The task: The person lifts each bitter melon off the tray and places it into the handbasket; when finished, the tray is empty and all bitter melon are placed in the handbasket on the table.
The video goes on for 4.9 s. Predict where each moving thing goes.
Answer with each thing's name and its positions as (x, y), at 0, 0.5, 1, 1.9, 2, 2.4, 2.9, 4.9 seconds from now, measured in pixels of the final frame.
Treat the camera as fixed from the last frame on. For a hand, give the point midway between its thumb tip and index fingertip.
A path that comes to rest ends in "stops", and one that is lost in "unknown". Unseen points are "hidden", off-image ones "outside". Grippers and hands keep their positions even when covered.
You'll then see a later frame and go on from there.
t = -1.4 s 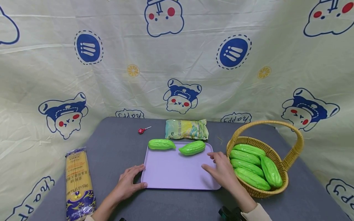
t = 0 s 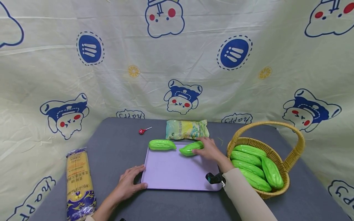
green bitter melon: (192, 149) (191, 149) (191, 149) (189, 153) (189, 153) (188, 157) (188, 157) (219, 159)
right hand: (200, 143) (199, 145) (200, 145) (199, 151) (199, 153) (198, 153) (199, 151) (228, 158)

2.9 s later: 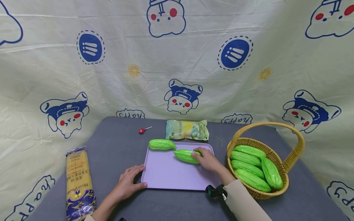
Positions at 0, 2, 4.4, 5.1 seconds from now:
green bitter melon: (188, 157) (219, 159) (253, 147) (249, 148)
right hand: (199, 151) (228, 158) (261, 146) (257, 148)

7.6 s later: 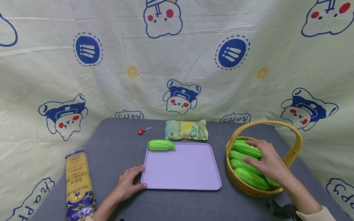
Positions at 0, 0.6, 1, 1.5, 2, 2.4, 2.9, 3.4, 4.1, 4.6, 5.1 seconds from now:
right hand: (248, 149) (225, 153) (208, 151) (195, 150) (185, 148) (180, 146) (176, 145) (174, 143) (172, 143) (171, 144) (171, 146)

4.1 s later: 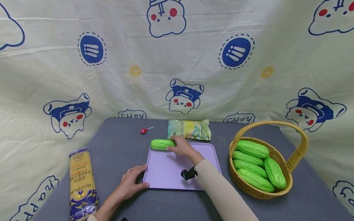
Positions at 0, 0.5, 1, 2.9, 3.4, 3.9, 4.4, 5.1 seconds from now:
green bitter melon: (164, 145) (164, 146) (164, 148) (203, 151) (227, 158) (248, 162) (255, 159) (253, 158)
right hand: (174, 143) (174, 143) (174, 146) (215, 152) (238, 158) (259, 161) (268, 159) (265, 158)

